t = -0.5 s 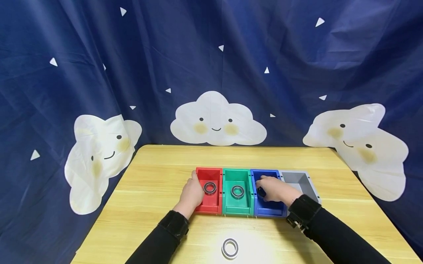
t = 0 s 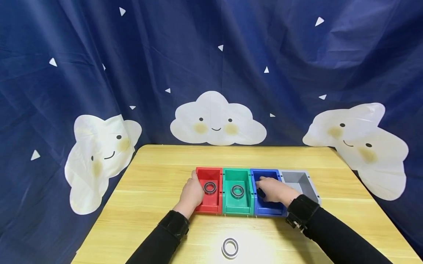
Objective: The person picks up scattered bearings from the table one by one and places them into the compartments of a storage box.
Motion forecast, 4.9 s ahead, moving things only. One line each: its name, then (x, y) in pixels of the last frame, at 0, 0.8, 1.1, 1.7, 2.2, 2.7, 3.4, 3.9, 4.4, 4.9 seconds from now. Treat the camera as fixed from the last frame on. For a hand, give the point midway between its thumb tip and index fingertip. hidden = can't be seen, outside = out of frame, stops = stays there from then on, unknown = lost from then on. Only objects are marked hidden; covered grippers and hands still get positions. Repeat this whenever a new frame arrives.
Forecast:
right hand: (260, 196) (260, 196) (260, 195) (262, 191) (255, 192) (234, 225) (224, 252) (225, 256) stops

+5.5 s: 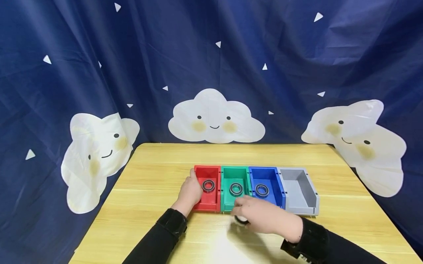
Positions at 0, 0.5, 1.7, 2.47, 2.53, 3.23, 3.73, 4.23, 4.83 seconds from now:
black and silver ring bearing: (242, 219) (267, 192) (291, 183) (288, 186) (288, 186) (288, 187) (289, 187) stops
right hand: (238, 224) (262, 196) (290, 188) stops

